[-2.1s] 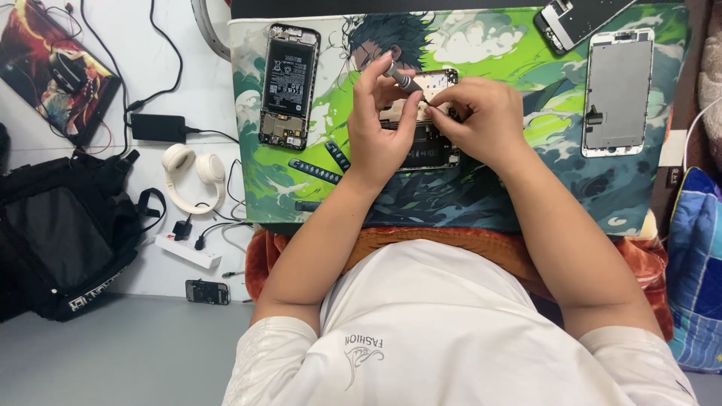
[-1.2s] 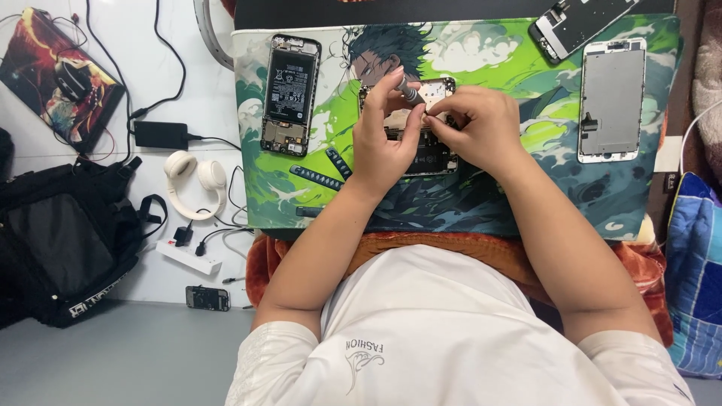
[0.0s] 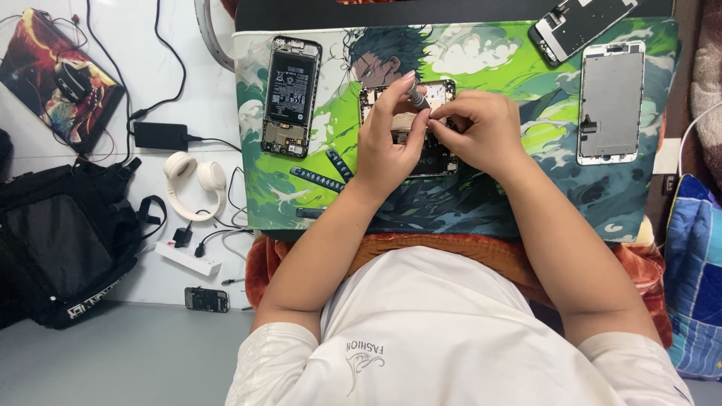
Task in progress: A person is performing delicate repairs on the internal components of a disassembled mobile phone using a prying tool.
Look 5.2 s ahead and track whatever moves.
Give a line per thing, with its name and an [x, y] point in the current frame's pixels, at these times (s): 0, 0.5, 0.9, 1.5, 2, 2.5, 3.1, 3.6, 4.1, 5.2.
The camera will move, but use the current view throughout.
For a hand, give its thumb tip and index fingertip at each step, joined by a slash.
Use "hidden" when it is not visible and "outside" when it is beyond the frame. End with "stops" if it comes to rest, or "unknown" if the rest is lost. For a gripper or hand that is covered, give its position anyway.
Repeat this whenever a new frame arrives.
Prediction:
gray precision screwdriver: [417, 98] [397, 95] [346, 88] [395, 111] [398, 112] [394, 111] [390, 109] [436, 128] [441, 138] [447, 142]
left hand: [428, 115]/[413, 82] [410, 109]/[383, 75] [359, 98]/[314, 67] [406, 124]/[392, 97] [408, 127]/[397, 99] [417, 127]/[412, 115] [401, 121]/[382, 91] [445, 144]/[434, 116] [451, 153]/[442, 126] [453, 156]/[449, 128]
right hand: [431, 118]/[432, 122] [434, 118]/[436, 108] [459, 104]/[469, 114] [445, 133]/[465, 127] [445, 132]/[465, 127] [443, 132]/[463, 127] [445, 133]/[463, 128] [451, 132]/[468, 123] [449, 132]/[467, 125] [456, 130]/[467, 125]

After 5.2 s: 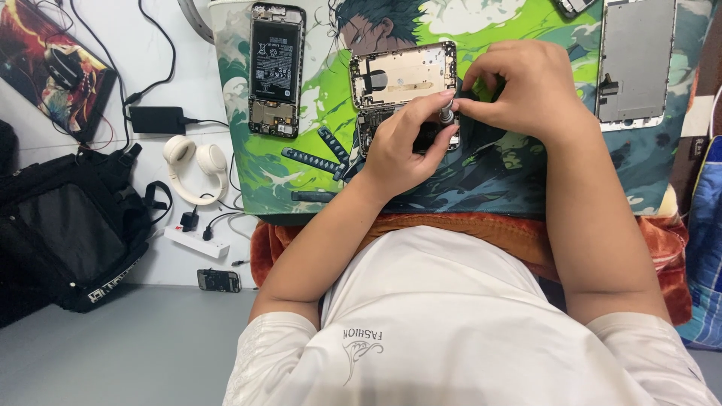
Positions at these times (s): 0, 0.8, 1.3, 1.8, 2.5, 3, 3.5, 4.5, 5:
gray precision screwdriver: [447, 114] [412, 98] [414, 100] [420, 101] [443, 113] [445, 117] [447, 117] [443, 107] [441, 101]
left hand: [455, 128]/[449, 97] [427, 109]/[396, 77] [429, 110]/[400, 81] [430, 112]/[410, 82] [450, 129]/[438, 99] [453, 131]/[445, 101] [455, 131]/[449, 101] [469, 141]/[474, 141] [444, 116]/[434, 80]
right hand: [459, 99]/[471, 93] [445, 117]/[438, 113] [445, 114]/[437, 113] [446, 116]/[439, 115] [450, 105]/[469, 98] [456, 106]/[469, 100] stops

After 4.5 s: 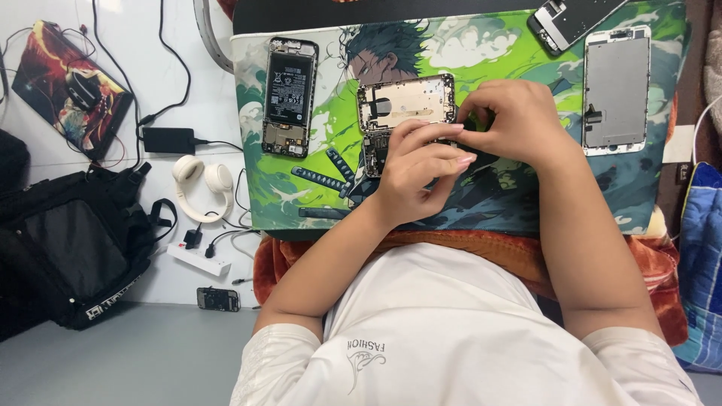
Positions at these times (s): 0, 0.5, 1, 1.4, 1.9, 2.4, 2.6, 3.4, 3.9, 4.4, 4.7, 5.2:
gray precision screwdriver: [442, 131] [440, 126] [397, 76] [399, 84] [398, 83] [395, 81] [399, 81] [416, 94] [427, 103] [405, 91] [425, 126] [440, 132]
left hand: [466, 161]/[471, 162] [443, 139]/[434, 107] [410, 94]/[385, 57] [413, 100]/[394, 63] [417, 98]/[388, 62] [413, 96]/[382, 61] [419, 99]/[389, 63] [441, 112]/[451, 85] [434, 111]/[433, 82] [423, 108]/[395, 71] [437, 141]/[419, 111] [451, 146]/[442, 118]
right hand: [453, 131]/[463, 122] [454, 132]/[463, 124] [450, 121]/[463, 124] [452, 113]/[465, 119] [424, 112]/[431, 113] [426, 110]/[425, 110] [428, 108]/[428, 112] [430, 120]/[446, 123] [436, 121]/[442, 124] [454, 123]/[468, 124] stops

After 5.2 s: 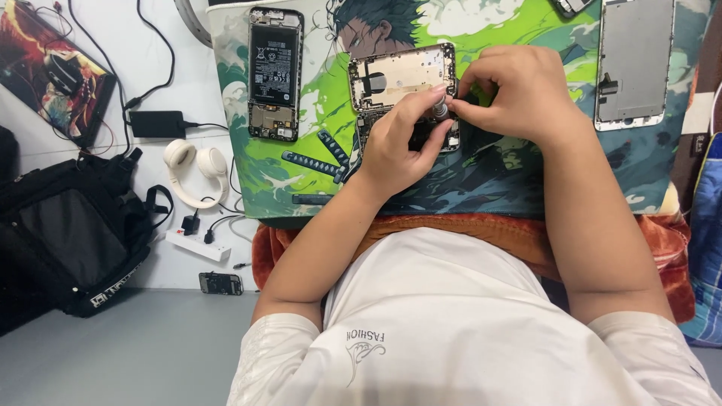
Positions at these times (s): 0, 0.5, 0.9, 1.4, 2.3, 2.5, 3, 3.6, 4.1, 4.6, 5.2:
gray precision screwdriver: [439, 109] [450, 126] [451, 128] hidden hidden hidden [372, 30] [402, 49] [394, 49] [399, 53] [404, 56]
left hand: [451, 124]/[441, 94] [456, 140]/[454, 113] [456, 141]/[456, 116] [471, 158]/[467, 159] [460, 154]/[469, 163] [465, 152]/[486, 141] [394, 51]/[355, 6] [418, 68]/[393, 24] [415, 62]/[373, 20] [423, 70]/[381, 29] [427, 75]/[389, 35]
right hand: [450, 99]/[466, 99] [460, 102]/[465, 99] [459, 103]/[465, 98] [449, 103]/[463, 101] [449, 97]/[463, 101] [448, 101]/[465, 98] [448, 98]/[462, 99] [453, 84]/[464, 91] [442, 82]/[445, 87] [437, 90]/[449, 93] [439, 90]/[453, 96]

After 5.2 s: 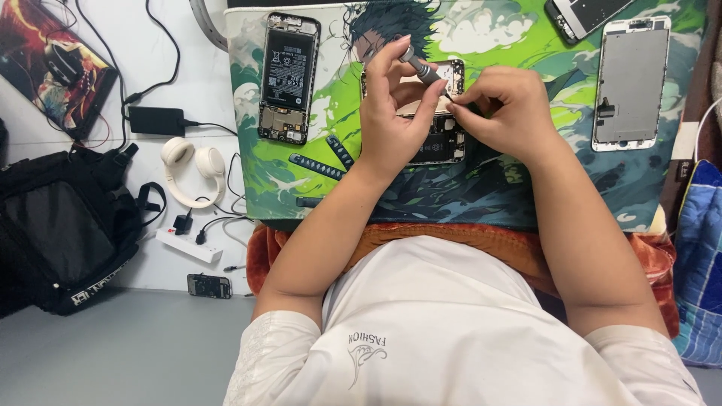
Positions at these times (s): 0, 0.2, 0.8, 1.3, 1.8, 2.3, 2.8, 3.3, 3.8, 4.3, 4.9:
gray precision screwdriver: [422, 69] [423, 70] [380, 76] [401, 105] [405, 105] hidden hidden hidden [412, 112] [398, 72] [411, 68]
left hand: [442, 88]/[410, 48] [441, 88]/[410, 47] [395, 89]/[359, 54] [412, 118]/[398, 93] [413, 118]/[403, 92] [409, 112]/[418, 108] [424, 117]/[416, 116] [420, 112]/[419, 116] [412, 111]/[414, 109] [412, 93]/[388, 49] [422, 89]/[403, 43]
right hand: [449, 104]/[462, 110] [448, 104]/[458, 108] [461, 113]/[473, 111] [458, 115]/[469, 112] [457, 115]/[470, 112] [457, 116]/[470, 112] [456, 115]/[470, 112] [457, 116]/[470, 112] [456, 116]/[470, 113] [455, 115]/[468, 114] [460, 100]/[472, 108]

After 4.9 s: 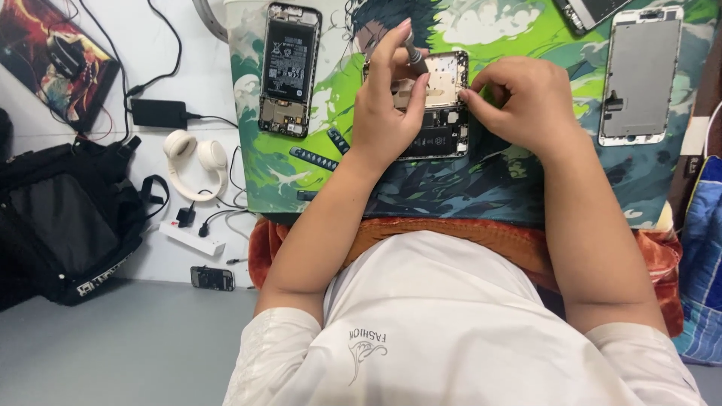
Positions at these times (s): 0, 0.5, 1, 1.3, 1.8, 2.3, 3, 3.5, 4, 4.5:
gray precision screwdriver: [415, 59] [417, 62] [411, 59] [412, 59] [413, 61] [413, 60] [415, 61] [415, 62] [429, 77] [467, 117]
left hand: [426, 80]/[407, 32] [428, 84]/[411, 37] [427, 80]/[388, 31] [429, 80]/[390, 30] [429, 80]/[392, 31] [430, 80]/[394, 31] [432, 81]/[397, 32] [433, 82]/[398, 33] [446, 101]/[419, 52] [470, 133]/[474, 99]
right hand: [465, 93]/[477, 101] [465, 92]/[469, 98] [444, 98]/[450, 96] [446, 98]/[450, 98] [446, 99]/[450, 102] [445, 99]/[450, 103] [446, 101]/[452, 104] [447, 101]/[453, 104] [468, 98]/[482, 95] [477, 98]/[482, 95]

